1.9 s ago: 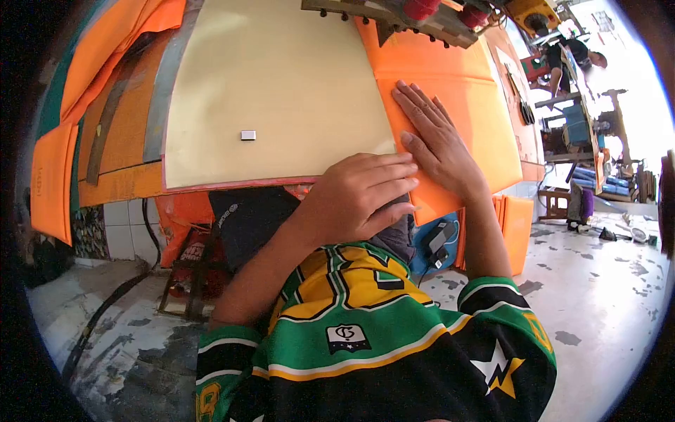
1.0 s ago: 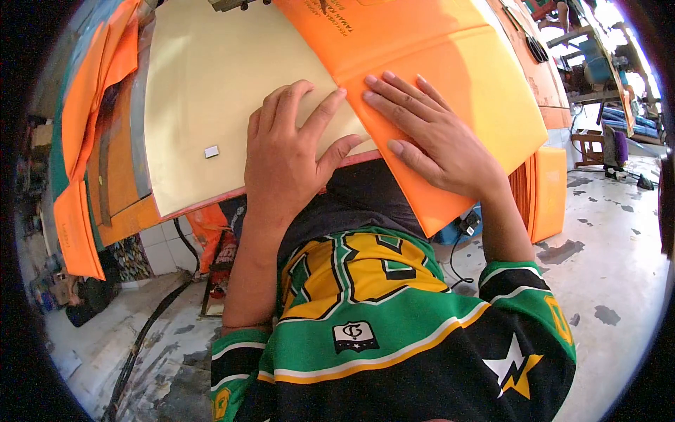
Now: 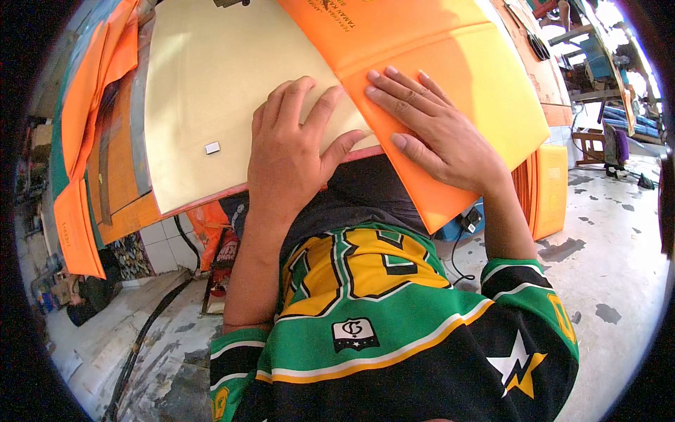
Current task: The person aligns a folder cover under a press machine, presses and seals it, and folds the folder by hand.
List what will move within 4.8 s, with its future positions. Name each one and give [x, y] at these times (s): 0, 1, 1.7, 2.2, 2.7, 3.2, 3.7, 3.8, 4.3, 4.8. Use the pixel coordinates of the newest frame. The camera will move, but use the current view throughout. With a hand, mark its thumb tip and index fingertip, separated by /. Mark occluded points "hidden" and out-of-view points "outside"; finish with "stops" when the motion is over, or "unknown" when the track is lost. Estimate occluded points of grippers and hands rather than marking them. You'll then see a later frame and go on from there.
orange folder cover with gold print: [432, 62] [430, 57] [416, 52] [413, 51] [411, 47] [409, 47] [414, 43] [418, 47] [424, 64] [424, 67]
left hand: [355, 134]/[339, 85] [361, 130]/[335, 80] [356, 130]/[336, 89] [356, 129]/[337, 93] [355, 128]/[332, 96] [356, 129]/[337, 91] [368, 164]/[351, 147] [383, 205]/[364, 194] [416, 216]/[416, 214] [414, 212]/[417, 212]

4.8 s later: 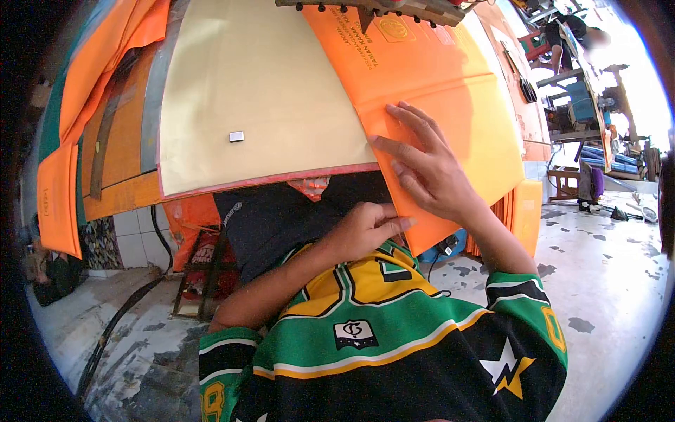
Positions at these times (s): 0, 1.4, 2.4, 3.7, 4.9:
orange folder cover with gold print: [438, 100] [447, 106] [609, 80] [609, 112] [527, 61]
left hand: [411, 224]/[412, 225] [405, 202]/[425, 194] [359, 60]/[336, 6] [587, 209]/[638, 217] [528, 22]/outside
right hand: [400, 163]/[377, 141] [516, 216]/[509, 189] [652, 237]/[661, 219] [643, 150]/[644, 129] [599, 103]/[582, 65]

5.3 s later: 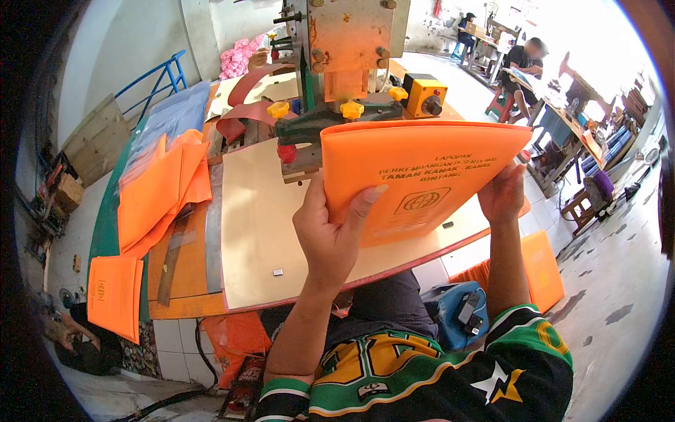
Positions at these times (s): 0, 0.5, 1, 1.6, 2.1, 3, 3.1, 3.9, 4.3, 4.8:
orange folder cover with gold print: [422, 179] [423, 178] [328, 221] [181, 281] [272, 210] [297, 270] [296, 273] [296, 277] [299, 272] [301, 272]
left hand: [373, 185]/[354, 167] [378, 193]/[356, 171] [281, 286]/[269, 256] [215, 367]/[207, 298] [188, 270]/[153, 253] [236, 314]/[220, 290] [234, 315]/[218, 292] [233, 320]/[213, 296] [237, 315]/[221, 288] [237, 312]/[224, 287]
right hand: [527, 166]/[488, 138] [500, 156]/[485, 131] [434, 176]/[430, 139] [291, 341]/[251, 315] [361, 279]/[342, 238] [356, 285]/[346, 248] [357, 287]/[347, 251] [354, 294]/[344, 258] [354, 284]/[345, 250] [355, 279]/[346, 249]

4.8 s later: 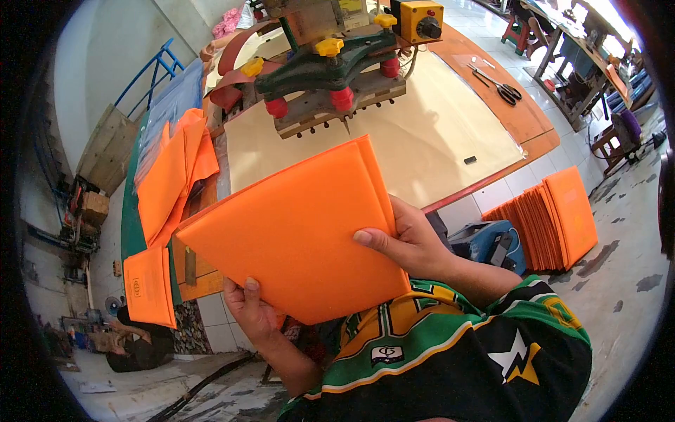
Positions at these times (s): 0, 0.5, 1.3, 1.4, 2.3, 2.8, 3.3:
orange folder cover with gold print: [304, 232] [303, 231] [311, 233] [312, 233] [356, 182] [391, 170] [379, 178]
left hand: [249, 282]/[236, 258] [251, 280]/[237, 257] [253, 262]/[254, 247] [254, 260]/[254, 244] [305, 274]/[292, 241] [331, 246]/[328, 225] [331, 243]/[324, 224]
right hand: [357, 236]/[347, 201] [356, 232]/[347, 199] [368, 203]/[359, 195] [367, 205]/[359, 196] [418, 174]/[392, 156] [455, 172]/[428, 165] [434, 187]/[420, 168]

